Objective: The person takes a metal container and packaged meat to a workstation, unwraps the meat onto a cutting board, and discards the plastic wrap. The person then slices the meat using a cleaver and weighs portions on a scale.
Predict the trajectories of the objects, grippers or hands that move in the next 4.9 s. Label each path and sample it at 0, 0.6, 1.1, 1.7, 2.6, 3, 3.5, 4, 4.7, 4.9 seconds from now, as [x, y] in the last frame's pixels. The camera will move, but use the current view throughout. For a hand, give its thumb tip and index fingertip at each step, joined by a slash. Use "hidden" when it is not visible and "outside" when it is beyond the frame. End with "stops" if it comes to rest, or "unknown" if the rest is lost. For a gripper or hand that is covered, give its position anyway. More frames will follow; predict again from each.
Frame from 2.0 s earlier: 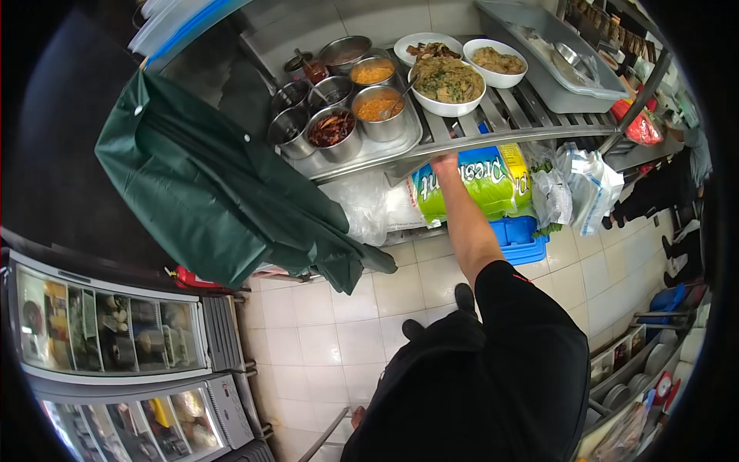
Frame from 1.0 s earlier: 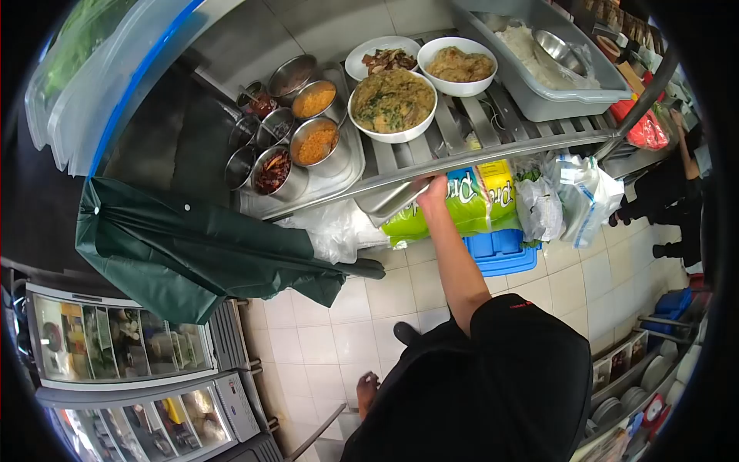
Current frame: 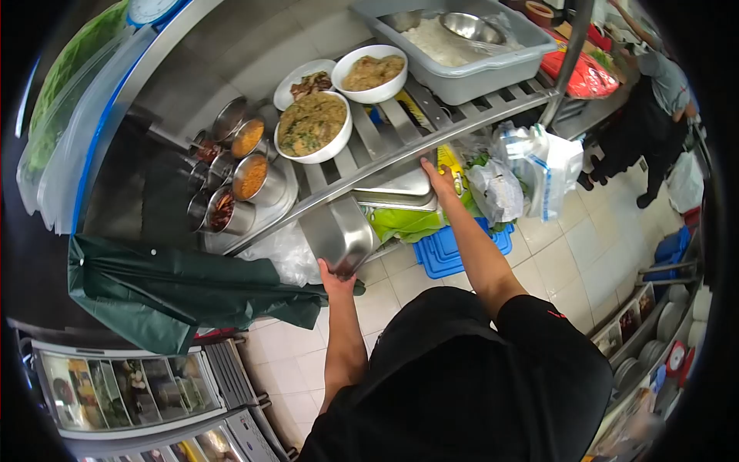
deep rectangular steel pan: [339, 233] [344, 314] [334, 322] [482, 314] [633, 303] [661, 276] hidden hidden hidden hidden
stack of shallow steel trays: [396, 186] [384, 142] hidden hidden hidden hidden hidden hidden hidden hidden
left hand: [314, 257]/[329, 255] [341, 344]/[349, 333] [325, 344]/[336, 334] [434, 272]/[438, 275] [612, 293]/[612, 294] [643, 253]/[642, 258] unknown
right hand: [422, 158]/[444, 164] [366, 153]/[384, 149] [382, 260]/[383, 271] [523, 359]/[517, 351] [601, 325]/[611, 316] [664, 313]/[665, 313] unknown

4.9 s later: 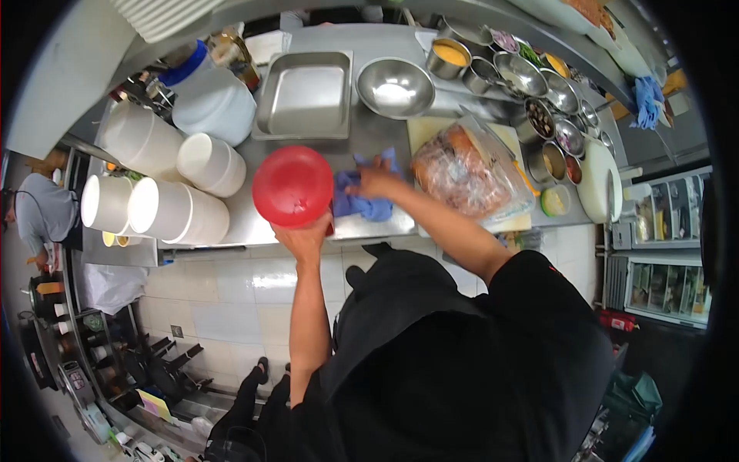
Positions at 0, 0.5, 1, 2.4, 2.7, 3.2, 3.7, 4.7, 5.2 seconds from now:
red kitchen scale: [293, 188] [361, 168] [376, 172] stops
small blue cloth: [367, 193] [392, 288] [529, 250] [579, 206] stops
clear plastic bag of meat: [471, 171] [471, 171] [471, 171] [467, 180] [487, 228] [362, 297] [273, 196] [294, 203] [296, 198]
slab of cured pork: [462, 171] [462, 171] [462, 171] [463, 178] [485, 224] [358, 295] [273, 193] [293, 199] [295, 194]
steel cleaver: [611, 196] [611, 196] [611, 196] [611, 196] [611, 196] [611, 196] [611, 196] [609, 193] [582, 189]
left hand: [326, 204]/[298, 192] [383, 195]/[339, 177] [400, 197]/[361, 182] [437, 184]/[443, 187] [457, 211]/[471, 206] [298, 297]/[321, 296] [220, 206]/[230, 203] [292, 273]/[270, 276] [274, 198]/[234, 181]
right hand: [353, 180]/[366, 166] [406, 290]/[397, 280] [541, 260]/[550, 256] [500, 146]/[485, 153] [516, 202]/[494, 208] [388, 253]/[366, 260] [365, 263]/[366, 223] [605, 206]/[609, 205] [572, 209]/[567, 214]

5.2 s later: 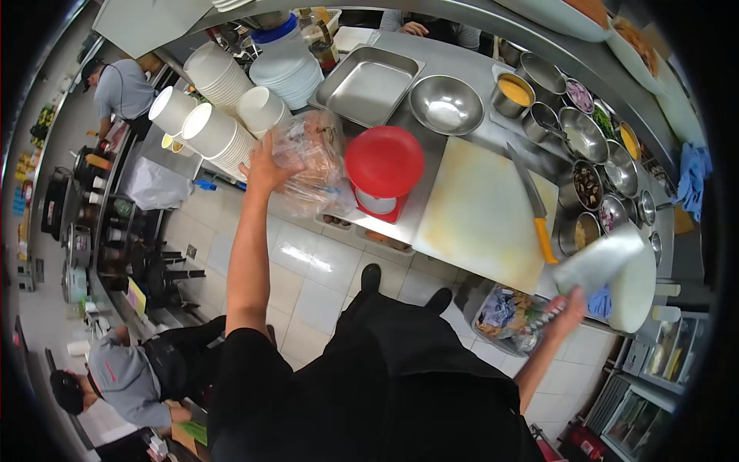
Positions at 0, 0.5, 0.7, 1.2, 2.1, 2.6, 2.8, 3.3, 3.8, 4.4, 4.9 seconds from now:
clear plastic bag of meat: [309, 162] [289, 162] [288, 163] [285, 158] [315, 173] [312, 189] stops
slab of cured pork: [309, 157] [283, 158] [283, 158] [283, 158] [283, 158] [283, 158] [290, 164] [295, 160] [276, 181] [249, 191] [270, 250]
clear plastic wrap: hidden hidden hidden hidden hidden [286, 156] [294, 161] [300, 157] [280, 178] [251, 188] [272, 250]
steel cleaver: [596, 264] [323, 157] [294, 169] [281, 186] [296, 205] [353, 203] [355, 205] [355, 211] [361, 224] [346, 205] [355, 229]
left hand: [291, 153]/[266, 129] [268, 130]/[262, 130] [257, 130]/[252, 131] [239, 132]/[238, 133] [265, 223]/[269, 225] [249, 189]/[245, 184] [270, 160]/[275, 163] [280, 157]/[290, 149] [259, 187]/[272, 168] [231, 198]/[244, 183] [247, 279]/[257, 254]
right hand: [578, 285]/[571, 290] [330, 175]/[331, 184] [308, 185]/[315, 194] [297, 191]/[303, 199] [321, 228]/[333, 227] [365, 239]/[373, 240] [369, 236]/[377, 238] [367, 241]/[374, 241] [379, 259]/[387, 261] [363, 232]/[369, 233] [379, 260]/[387, 263]

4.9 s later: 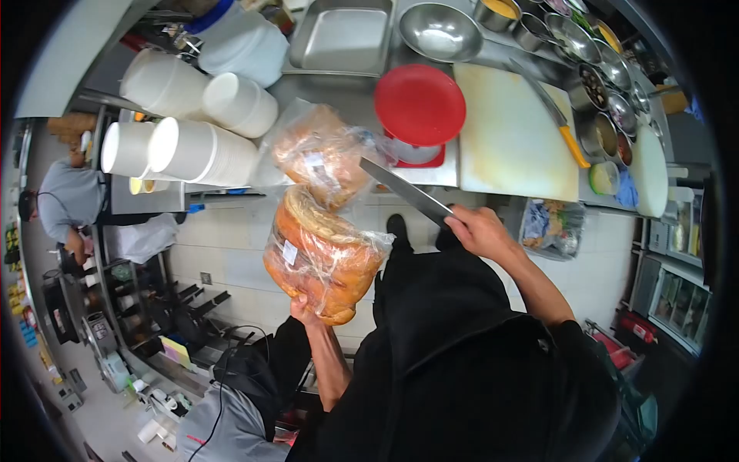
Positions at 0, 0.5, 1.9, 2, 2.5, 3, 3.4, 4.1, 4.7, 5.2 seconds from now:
slab of cured pork: [322, 255] hidden [548, 149] [544, 148] [538, 140] [529, 139] [537, 135] [559, 137] [542, 136] [556, 143]
clear plastic wrap: [322, 253] hidden [541, 145] [539, 143] [538, 136] [530, 134] [540, 131] [566, 137] [553, 132] [560, 136]
steel cleaver: [408, 193] [551, 137] [541, 127] [541, 127] [541, 125] [559, 139] [564, 171] [555, 172] [549, 174] [542, 116]
right hand: [450, 218]/[458, 219] [569, 186]/[569, 162] [655, 178]/[657, 176] [647, 158]/[648, 156] [574, 176]/[578, 160] [585, 185]/[584, 171] [575, 209]/[575, 210] [573, 216]/[569, 211] [579, 228]/[576, 226] [570, 163]/[568, 165]

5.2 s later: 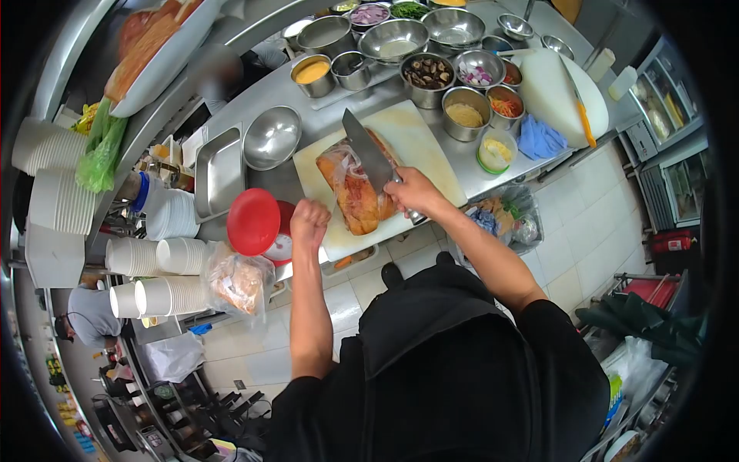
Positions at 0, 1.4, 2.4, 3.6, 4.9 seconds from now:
slab of cured pork: [358, 182] [372, 164] [375, 177] [373, 170] [369, 179]
clear plastic wrap: [344, 179] [339, 150] [357, 177] [339, 205] [375, 220]
steel cleaver: [368, 152] [389, 145] [423, 164] [449, 178] [390, 143]
left hand: [319, 208]/[314, 211] [294, 116]/[301, 141] [343, 179]/[332, 175] [299, 212]/[305, 202] [370, 214]/[368, 212]
right hand: [388, 187]/[391, 188] [419, 184]/[422, 186] [450, 207]/[455, 204] [467, 220]/[466, 219] [431, 165]/[427, 158]

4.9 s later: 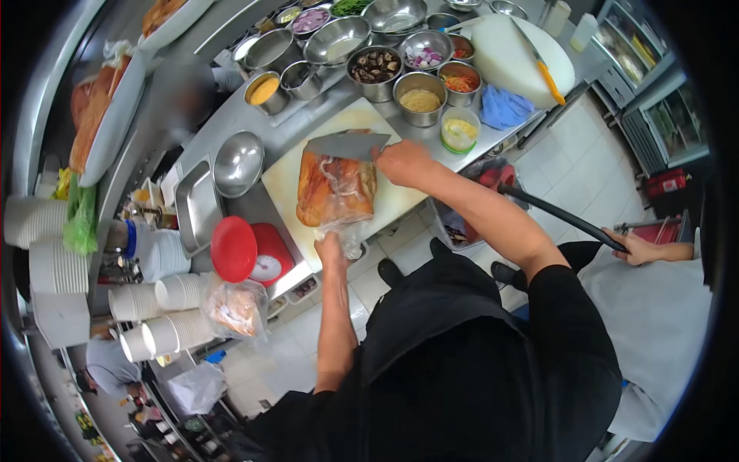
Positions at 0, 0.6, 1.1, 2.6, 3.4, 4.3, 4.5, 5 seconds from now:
slab of cured pork: [337, 185] [332, 167] [355, 169] stops
clear plastic wrap: [344, 226] [303, 131] [253, 204] [312, 238] [255, 230] [286, 159] [296, 141] [337, 215]
steel cleaver: [348, 146] [375, 177] [414, 198] [399, 189] [434, 190] [446, 240] [460, 271] [462, 327]
left hand: [341, 220]/[340, 218] [291, 130]/[298, 125] [236, 205]/[239, 194] [317, 222]/[317, 226] [260, 223]/[251, 215] [281, 170]/[271, 156] [305, 181]/[291, 185] [349, 232]/[338, 217]
right hand: [387, 161]/[382, 154] [392, 195]/[394, 195] [438, 211]/[441, 213] [428, 238]/[423, 234] [456, 237]/[453, 234] [452, 292]/[454, 286] [456, 317]/[458, 313] [455, 357]/[456, 356]

